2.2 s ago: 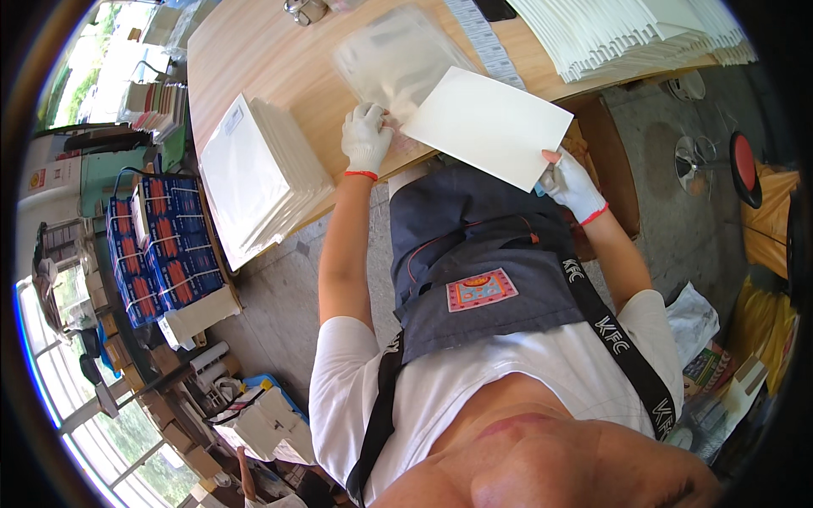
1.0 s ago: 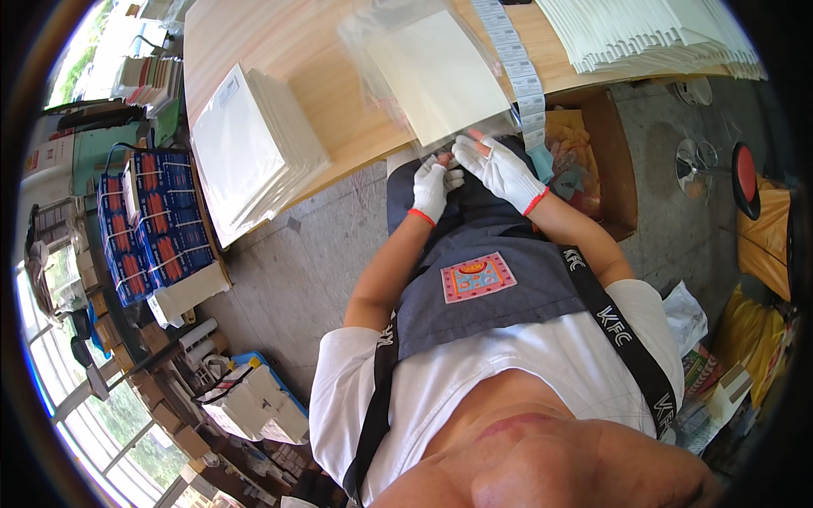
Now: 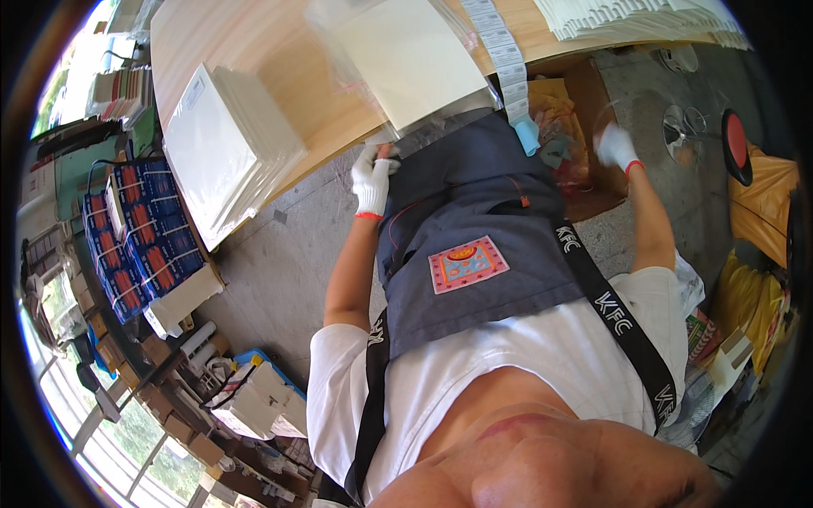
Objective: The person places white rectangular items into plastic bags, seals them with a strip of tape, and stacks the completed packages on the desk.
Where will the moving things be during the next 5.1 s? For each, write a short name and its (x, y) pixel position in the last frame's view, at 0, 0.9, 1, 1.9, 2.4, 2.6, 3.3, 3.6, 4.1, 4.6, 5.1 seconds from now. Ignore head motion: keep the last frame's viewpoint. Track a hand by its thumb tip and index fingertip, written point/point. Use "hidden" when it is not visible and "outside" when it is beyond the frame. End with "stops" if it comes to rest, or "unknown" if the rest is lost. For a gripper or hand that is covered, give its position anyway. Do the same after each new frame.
white rectangular booklet: (413, 62) (412, 70) (407, 73) (414, 69) (403, 70) (399, 63) (157, 174) (202, 151) stops
clear plastic bag: (412, 63) (410, 70) (406, 72) (413, 69) (401, 70) (398, 64) (157, 175) (202, 151) stops
long strip of labels: (504, 53) (504, 53) (499, 39) (492, 43) outside stops
small printed sticker: hidden hidden hidden (512, 81) (401, 26) (404, 24) (141, 97) (181, 105) (188, 100) stops
left hand: (387, 148)/(390, 147) (374, 137)/(369, 135) (375, 144)/(373, 141) (490, 129)/(498, 131) (389, 143)/(396, 142) (387, 136)/(392, 139) (189, 234)/(185, 217) (225, 229)/(218, 222) (328, 184)/(322, 171) (357, 152)/(358, 140) (389, 94)/(380, 80)
right hand: (599, 140)/(606, 144) (480, 79)/(486, 74) (510, 68)/(517, 62) (521, 97)/(527, 92) (401, 18)/(405, 3) (412, 15)/outside (260, 131)/(271, 140) (268, 122)/(286, 134) (717, 27)/(708, 22) unknown

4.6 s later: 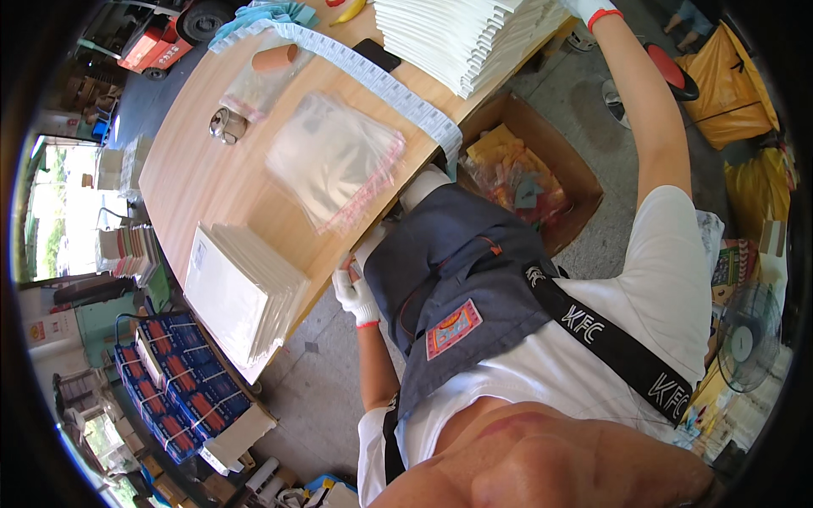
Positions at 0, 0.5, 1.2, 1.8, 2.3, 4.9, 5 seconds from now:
white rectangular booklet: hidden (454, 65) (401, 178) (390, 182) (359, 170) (361, 191) (361, 191)
clear plastic bag: (334, 159) (334, 159) (323, 153) (333, 171) (353, 173) (359, 190) (359, 190)
long strip of labels: (381, 83) (381, 83) (381, 83) (381, 83) (381, 83) (430, 135) (431, 139)
left hand: (350, 268)/(347, 257) (357, 211)/(346, 201) (333, 218)/(332, 204) (392, 217)/(393, 214) (385, 239)/(390, 234) (433, 214)/(436, 207) (450, 196)/(454, 193)
right hand: outside (509, 12)/(489, 4) (453, 163)/(449, 163) (438, 179)/(432, 177) (415, 232)/(403, 228) (471, 170)/(467, 154) (480, 185)/(489, 175)

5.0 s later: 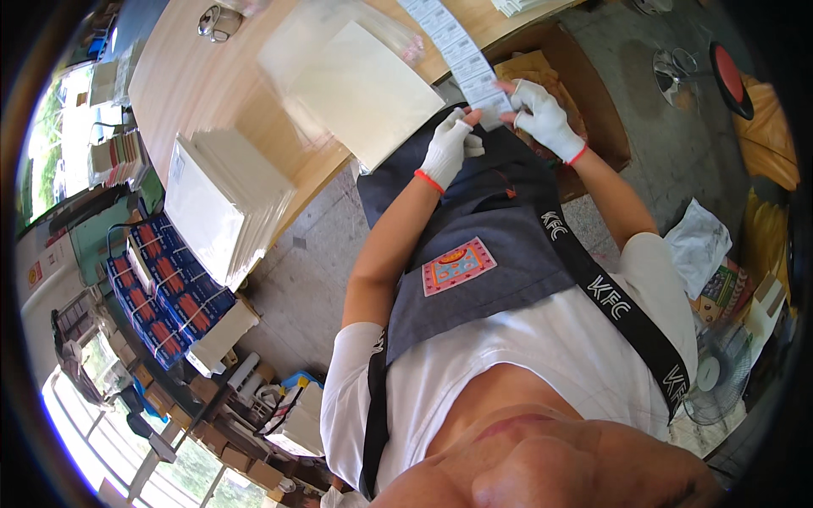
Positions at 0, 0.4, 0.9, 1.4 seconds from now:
white rectangular booklet: (366, 94) (366, 94) (366, 97) (347, 94)
clear plastic bag: (365, 94) (365, 94) (363, 97) (343, 96)
long strip of labels: (459, 51) (448, 60) (460, 70) (460, 70)
small printed sticker: hidden (493, 86) (353, 46) (335, 48)
left hand: (469, 118)/(474, 114) (475, 125)/(481, 126) (370, 162)/(373, 163) (346, 160)/(350, 159)
right hand: (506, 115)/(519, 107) (494, 96)/(496, 90) (351, 36)/(352, 32) (428, 75)/(449, 77)

